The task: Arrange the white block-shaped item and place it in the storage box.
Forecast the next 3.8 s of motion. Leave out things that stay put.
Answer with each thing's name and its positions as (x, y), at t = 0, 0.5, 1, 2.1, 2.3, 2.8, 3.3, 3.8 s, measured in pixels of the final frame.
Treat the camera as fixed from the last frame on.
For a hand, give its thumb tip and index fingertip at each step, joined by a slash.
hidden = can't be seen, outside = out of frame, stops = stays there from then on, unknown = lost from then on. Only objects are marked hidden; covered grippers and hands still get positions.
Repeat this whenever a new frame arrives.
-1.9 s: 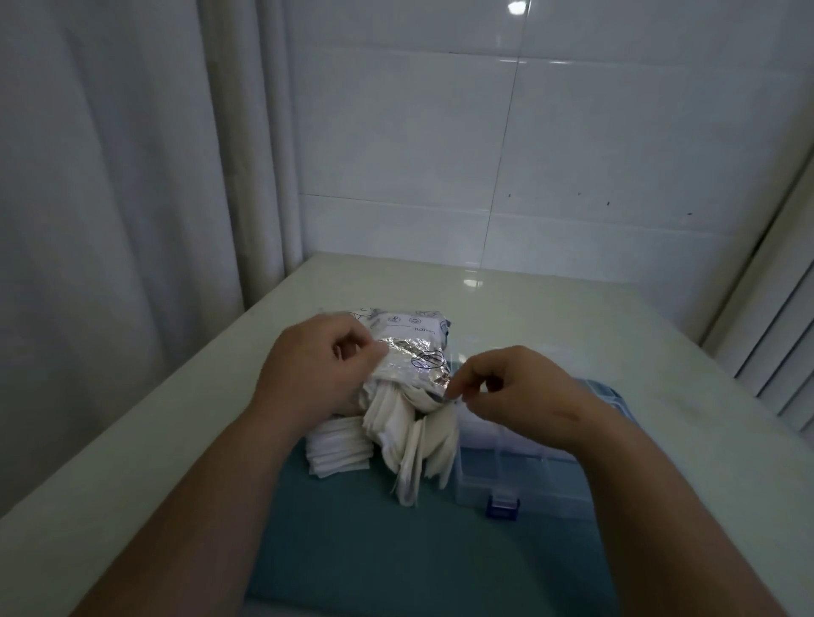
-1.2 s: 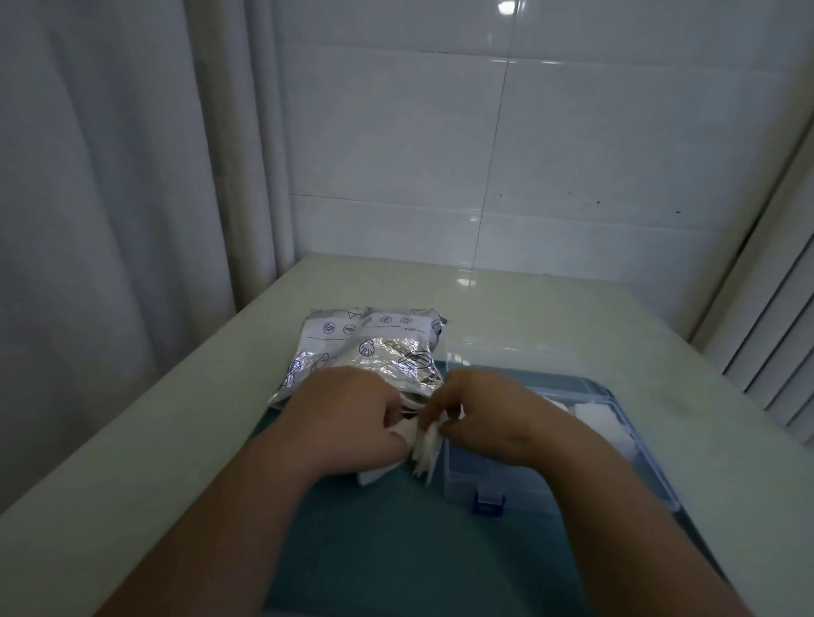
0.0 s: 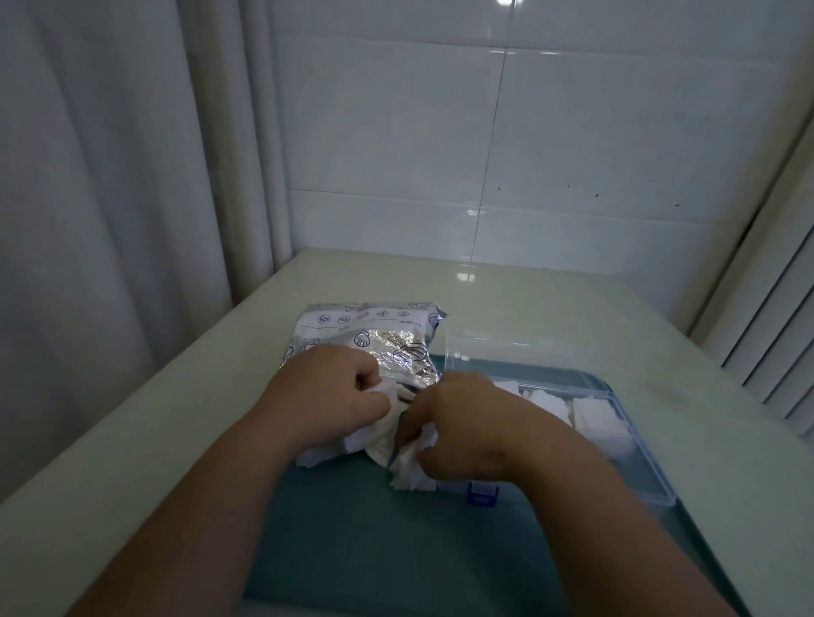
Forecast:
stack of white cotton pads: (388, 420) (382, 421) (379, 420) (389, 378) (393, 378) (386, 375) (385, 371) (408, 352)
left hand: (375, 398)/(358, 401) (372, 386)/(357, 393) (371, 385)/(355, 392) (368, 354)/(350, 367) (381, 358)/(364, 370) (367, 354)/(354, 367) (369, 352)/(352, 366) (376, 349)/(383, 342)
right hand: (416, 447)/(385, 434) (422, 413)/(390, 413) (405, 471)/(370, 434) (442, 386)/(444, 362) (452, 381)/(454, 357) (415, 428)/(406, 402) (405, 422)/(408, 406) (439, 361)/(433, 348)

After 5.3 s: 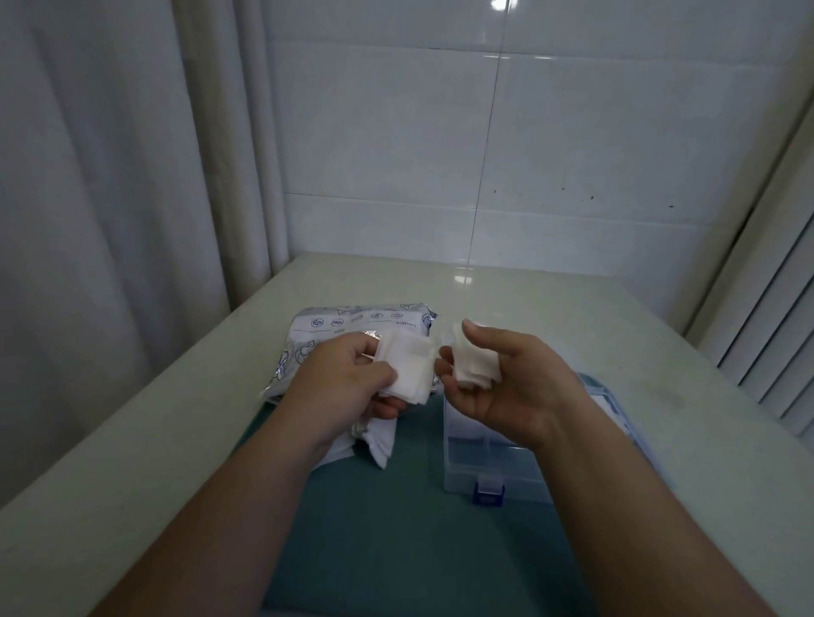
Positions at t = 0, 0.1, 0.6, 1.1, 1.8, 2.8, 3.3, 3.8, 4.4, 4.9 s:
stack of white cotton pads: (410, 365) (411, 365) (406, 363) (409, 356) (406, 343) (413, 347) (417, 341) (419, 345) stops
left hand: (388, 374)/(400, 361) (387, 373)/(398, 362) (382, 372)/(392, 362) (380, 365)/(389, 354) (380, 354)/(385, 337) (371, 361)/(399, 362) (404, 348)/(405, 365) (401, 346)/(408, 361) (399, 345)/(410, 369) (396, 345)/(409, 372)
right hand: (457, 332)/(443, 337) (465, 328)/(441, 338) (461, 351)/(457, 324) (453, 345)/(451, 318) (441, 366)/(436, 352) (455, 349)/(434, 346) (449, 344)/(437, 308) (432, 344)/(426, 321) (413, 351)/(426, 328) (420, 354)/(439, 315)

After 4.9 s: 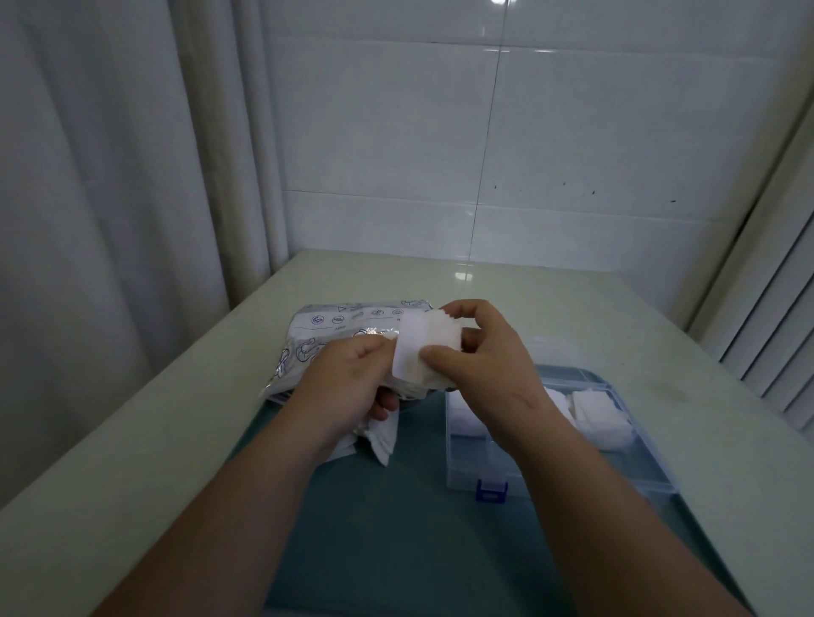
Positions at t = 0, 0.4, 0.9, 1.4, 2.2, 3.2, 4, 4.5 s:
stack of white cotton pads: (425, 347) (426, 339) (420, 341) (428, 338) (436, 341) (459, 393) (461, 398) (460, 391)
left hand: (398, 342)/(411, 370) (403, 341)/(401, 362) (409, 339)/(400, 368) (377, 361)/(413, 352) (385, 363)/(395, 320) (448, 348)/(463, 354) (444, 347)/(455, 358) (438, 341)/(449, 355)
right hand: (422, 351)/(441, 311) (432, 339)/(445, 322) (422, 338)/(423, 320) (448, 335)/(446, 322) (439, 339)/(457, 317) (462, 404)/(476, 370) (455, 406)/(471, 373) (468, 388)/(478, 370)

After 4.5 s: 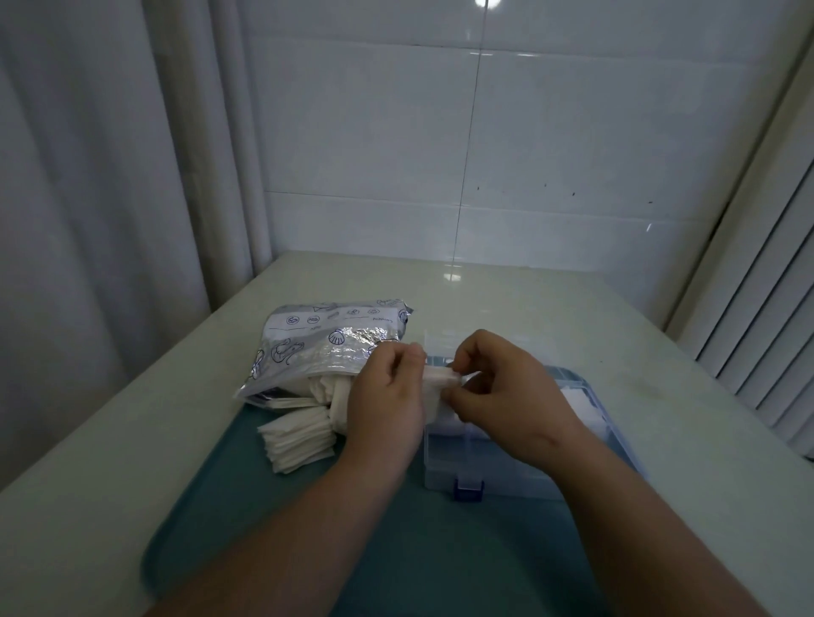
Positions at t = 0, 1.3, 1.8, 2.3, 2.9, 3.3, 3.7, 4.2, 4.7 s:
stack of white cotton pads: (436, 392) (405, 372) (426, 394) (437, 385) (413, 384) (404, 378) (408, 385) (425, 351) (444, 384)
left hand: (415, 342)/(426, 356) (403, 341)/(412, 321) (455, 377)/(457, 335) (460, 345)/(460, 330) (407, 318)/(436, 331) (407, 328)/(425, 326) (405, 330)/(416, 341) (400, 319)/(442, 329) (435, 367)/(446, 358)
right hand: (445, 388)/(454, 370) (405, 396)/(424, 338) (403, 451)/(417, 306) (404, 438)/(429, 293) (411, 403)/(417, 367) (413, 386)/(415, 364) (403, 413)/(403, 368) (442, 359)/(440, 341) (442, 373)/(444, 355)

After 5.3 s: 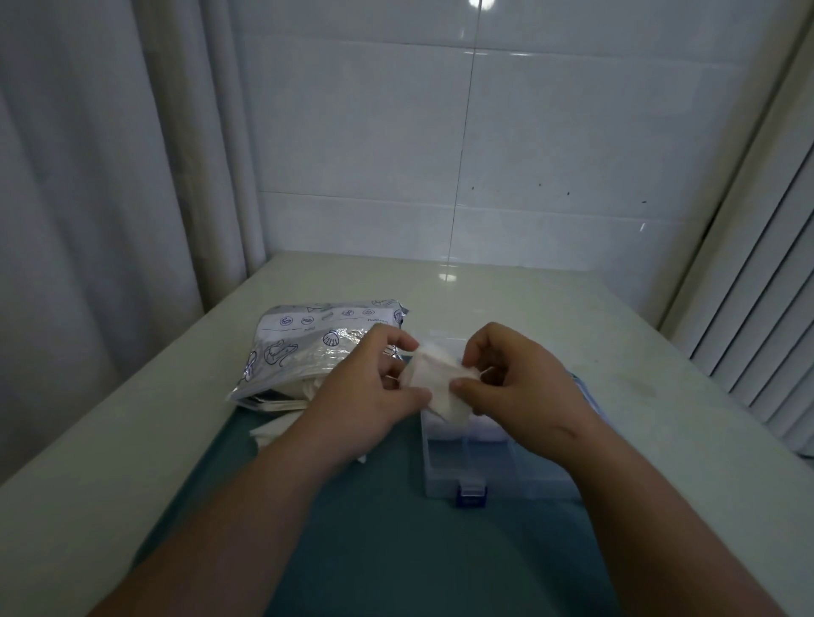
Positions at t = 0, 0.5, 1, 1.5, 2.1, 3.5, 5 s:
stack of white cotton pads: (439, 384) (454, 422) (446, 440) (443, 451) stops
stack of white cotton pads: (273, 431) (273, 431) (273, 431) (273, 431) (273, 431) (311, 441) (342, 439)
left hand: (434, 396)/(421, 349) (445, 400)/(437, 388) (436, 407)/(448, 390) (437, 435)/(444, 409) (433, 440)/(443, 425) (313, 470)/(311, 404) (338, 450)/(346, 407)
right hand: (453, 381)/(464, 366) (457, 411)/(471, 407) (450, 442)/(457, 433) (444, 453)/(441, 425) (439, 452)/(438, 427) (447, 402)/(440, 402) (440, 393)/(440, 398)

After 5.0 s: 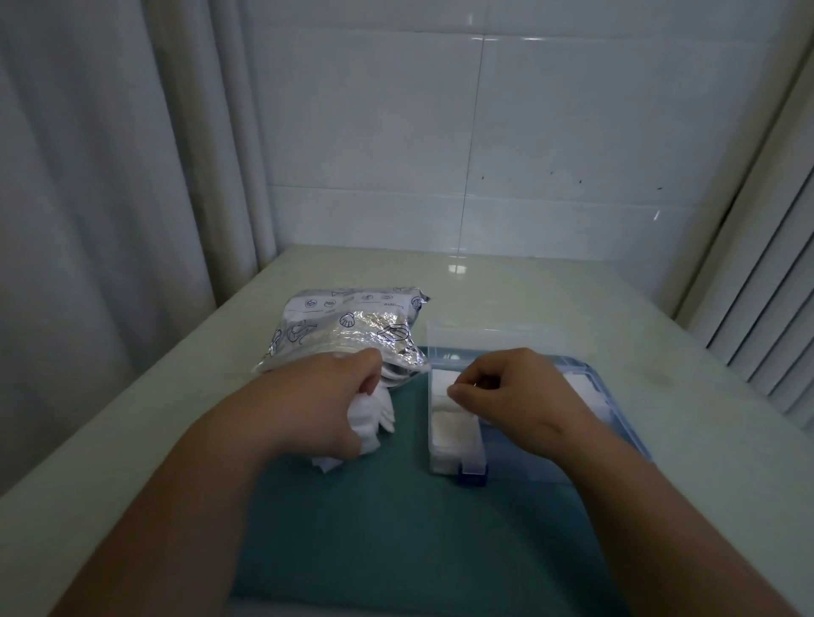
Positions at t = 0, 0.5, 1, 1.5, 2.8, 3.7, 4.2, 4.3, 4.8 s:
stack of white cotton pads: (356, 426) (387, 365) (437, 356) (441, 360) (443, 380) (483, 376) (513, 419) (513, 426) (500, 437)
left hand: (351, 438)/(359, 396) (392, 367)/(383, 322) (431, 372)/(417, 321) (423, 374)/(431, 323) (418, 332)/(436, 354) (469, 371)/(445, 341) (505, 394)/(494, 393) (503, 396)/(496, 396) (492, 404)/(483, 396)
right hand: (451, 382)/(452, 387) (449, 365)/(450, 371) (443, 367)/(455, 333) (446, 373)/(465, 338) (443, 385)/(457, 360) (489, 354)/(501, 354) (519, 409)/(525, 405) (518, 415)/(523, 411) (505, 423)/(500, 420)

